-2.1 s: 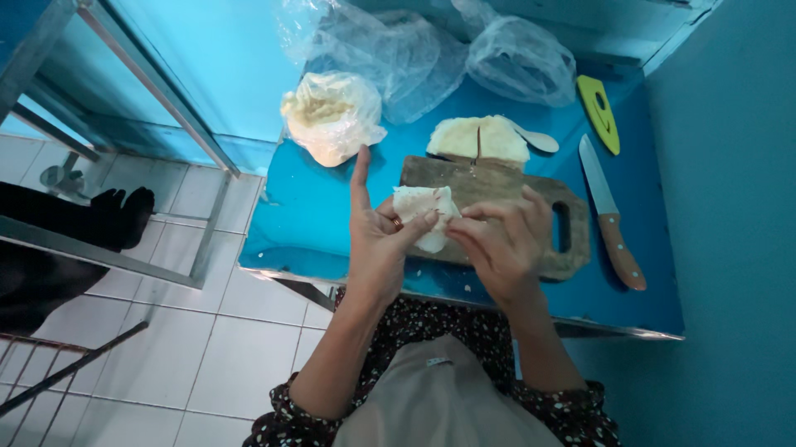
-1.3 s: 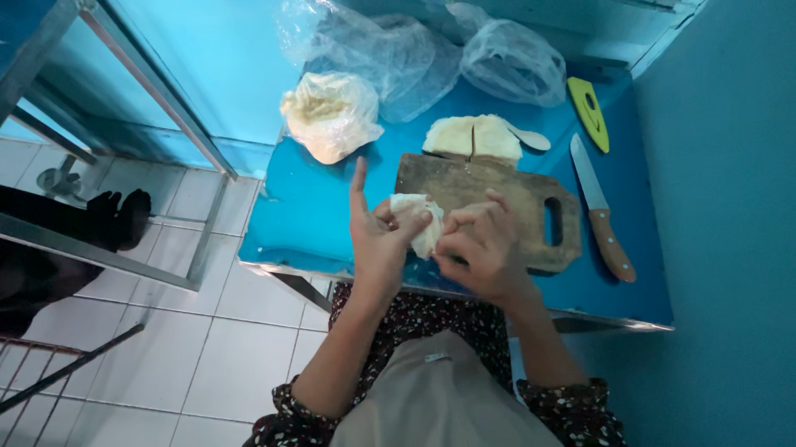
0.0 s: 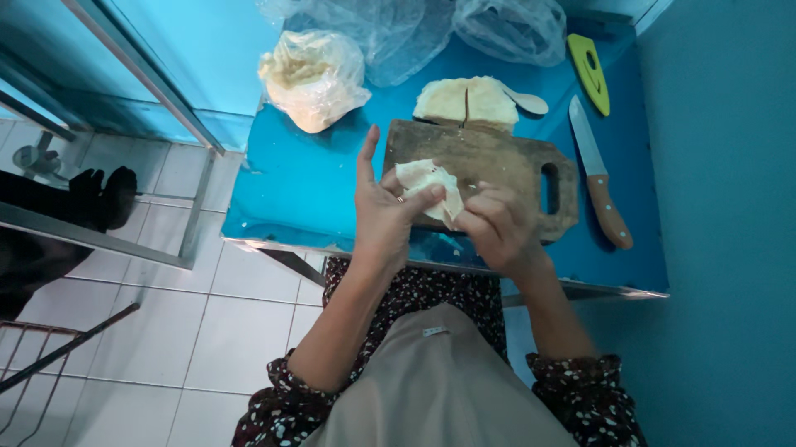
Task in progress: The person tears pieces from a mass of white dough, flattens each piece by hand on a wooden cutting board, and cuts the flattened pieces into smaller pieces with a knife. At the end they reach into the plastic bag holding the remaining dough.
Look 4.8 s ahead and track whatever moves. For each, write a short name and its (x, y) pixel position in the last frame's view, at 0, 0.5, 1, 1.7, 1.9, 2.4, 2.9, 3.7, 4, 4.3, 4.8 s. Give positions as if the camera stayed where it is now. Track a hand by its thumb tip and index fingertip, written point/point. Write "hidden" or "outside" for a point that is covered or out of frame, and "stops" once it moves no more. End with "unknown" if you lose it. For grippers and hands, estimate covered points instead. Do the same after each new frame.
thin white dough sheet: (430, 190) (442, 182) (439, 192) (427, 212) (435, 212) (433, 220) (406, 225) (380, 206) (385, 192) (359, 180) (351, 149)
left hand: (440, 188)/(377, 127) (454, 198)/(368, 135) (439, 192)/(361, 127) (423, 225)/(350, 145) (429, 228)/(353, 147) (422, 221)/(369, 154) (399, 222)/(334, 142) (366, 203)/(303, 123) (351, 190)/(282, 114) (315, 173)/(253, 105) (307, 157)/(299, 127)
right hand: (459, 219)/(461, 219) (486, 212)/(497, 198) (482, 216)/(489, 202) (460, 232)/(466, 212) (460, 224)/(476, 200) (462, 210)/(482, 187) (453, 210)/(462, 175) (419, 212)/(449, 148) (433, 181)/(448, 135) (406, 186)/(437, 125) (369, 113)/(359, 60)

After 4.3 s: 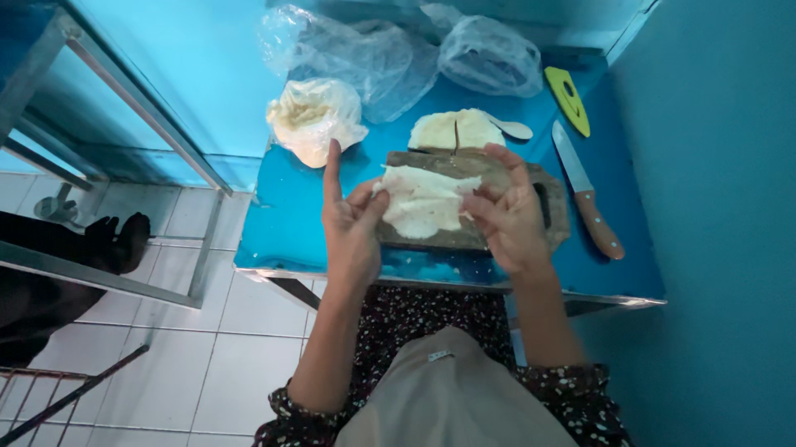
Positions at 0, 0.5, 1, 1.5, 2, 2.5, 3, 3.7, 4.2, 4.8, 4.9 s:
thin white dough sheet: (424, 201) (422, 174) (397, 176) (412, 185) (426, 149) (388, 168) (422, 177) (423, 177) (419, 181) (415, 190) (413, 187)
left hand: (388, 197)/(331, 143) (375, 184)/(357, 161) (385, 192)/(392, 158) (385, 181)/(387, 134) (413, 192)/(430, 219) (401, 171)/(386, 128) (448, 197)/(436, 166) (463, 182)/(435, 143) (454, 194)/(440, 166) (442, 209)/(437, 190) (437, 205)/(431, 185)
right hand: (465, 205)/(487, 150) (440, 142)/(427, 100) (407, 156)/(378, 123) (445, 168)/(431, 113) (458, 122)/(448, 77) (460, 175)/(452, 151) (463, 170)/(464, 141) (466, 186)/(473, 152) (465, 189)/(471, 164) (465, 184)/(480, 160) (465, 185)/(479, 161)

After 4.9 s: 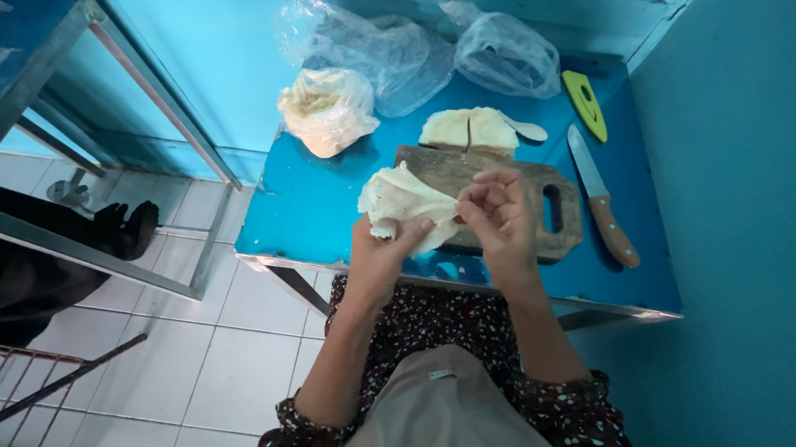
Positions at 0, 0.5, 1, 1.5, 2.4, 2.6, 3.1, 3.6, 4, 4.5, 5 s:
thin white dough sheet: (405, 205) (411, 214) (403, 215) (437, 231) (476, 215) (472, 214) (479, 219) (488, 216) (489, 216) (486, 221) (484, 225)
left hand: (430, 226)/(424, 204) (441, 233)/(415, 183) (430, 232)/(374, 164) (448, 241)/(438, 185) (451, 186)/(449, 206) (453, 196)/(442, 190) (460, 229)/(462, 208) (455, 243)/(467, 204) (458, 242)/(476, 202) (458, 251)/(495, 211) (458, 255)/(493, 218)
right hand: (461, 205)/(477, 181) (462, 203)/(467, 193) (466, 208)/(481, 195) (455, 223)/(462, 177) (512, 187)/(508, 196) (499, 203)/(510, 196) (507, 221)/(503, 209) (526, 245)/(517, 239) (497, 254)/(496, 247) (496, 253)/(489, 251) (500, 253)/(491, 254)

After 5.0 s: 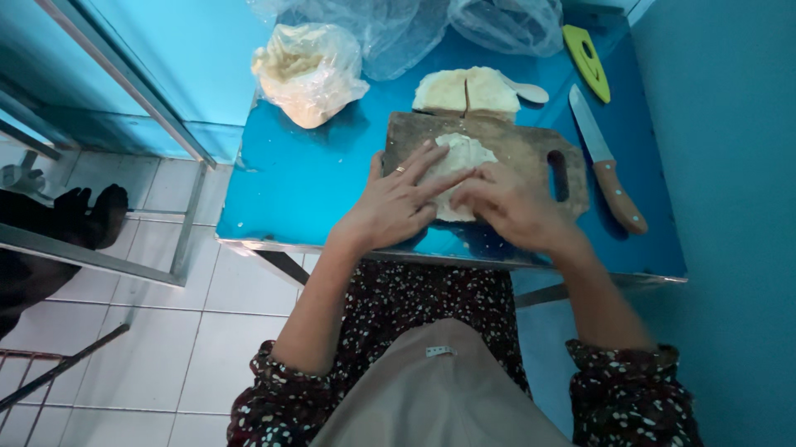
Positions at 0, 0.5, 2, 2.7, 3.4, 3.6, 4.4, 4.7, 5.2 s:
thin white dough sheet: (456, 175) (464, 178) (464, 188) (463, 191) (463, 196) (463, 198) (465, 192) stops
left hand: (431, 209)/(465, 168) (442, 213)/(465, 188) (443, 231)/(466, 200) (441, 235)/(464, 204) stops
right hand: (473, 204)/(464, 205) (463, 216)/(470, 209) (456, 234)/(461, 232) (453, 236)/(461, 236) (478, 233)/(483, 228) (484, 236)/(485, 224) (455, 239)/(458, 233) (466, 231)/(470, 225) (459, 242)/(451, 228)

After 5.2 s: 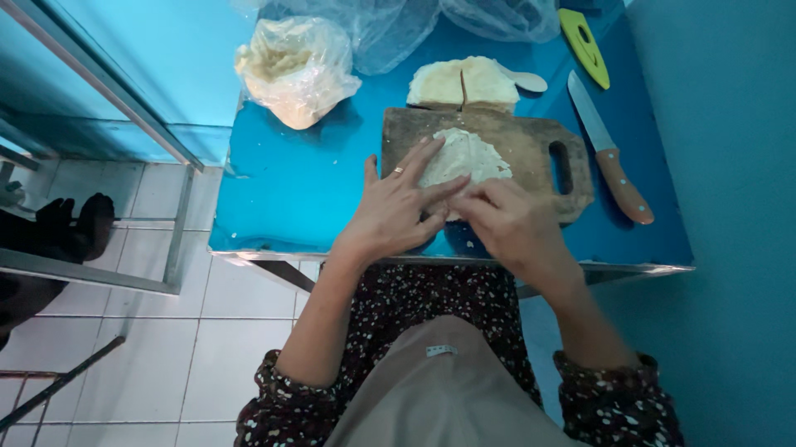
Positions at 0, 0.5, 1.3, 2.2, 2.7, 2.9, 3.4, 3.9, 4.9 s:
wooden-handled knife: (606, 149) (606, 149) (606, 149) (626, 130) (512, 194) (497, 198) (497, 195) (495, 197) (497, 204)
left hand: (443, 215)/(466, 181) (448, 233)/(447, 153) (421, 143)/(418, 111) (454, 183)/(450, 157) (450, 211)/(447, 183) (448, 208)/(446, 183) (443, 195)/(447, 173) (426, 158)/(503, 96) (415, 165)/(500, 145)
right hand: (466, 217)/(457, 203) (481, 206)/(480, 178) (505, 148)/(504, 124) (632, 165)/(659, 135) (521, 245)/(539, 193) (509, 247)/(520, 198) (504, 248)/(519, 197) (502, 249)/(516, 197) (503, 256)/(520, 201)

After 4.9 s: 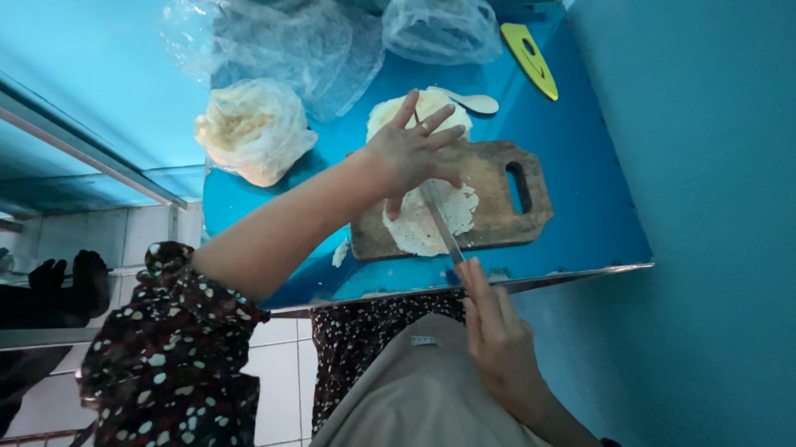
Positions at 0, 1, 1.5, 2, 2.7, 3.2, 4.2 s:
thin white dough sheet: (430, 215) (430, 211) (429, 211) (428, 211) (424, 202) (425, 194) (415, 204)
wooden-handled knife: (456, 257) (453, 244) (452, 250) (449, 252) (446, 244) (456, 232) (490, 245)
left hand: (381, 218)/(458, 187) (382, 213)/(458, 185) (382, 212)/(455, 184) (382, 212)/(453, 186) (382, 199)/(456, 153) (402, 153)/(423, 140) (383, 192)/(420, 158)
right hand: (468, 305)/(476, 256) (459, 294)/(465, 247) (460, 296)/(464, 251) (457, 290)/(461, 247) (458, 276)/(460, 236) (471, 261)/(475, 218) (507, 272)/(506, 232)

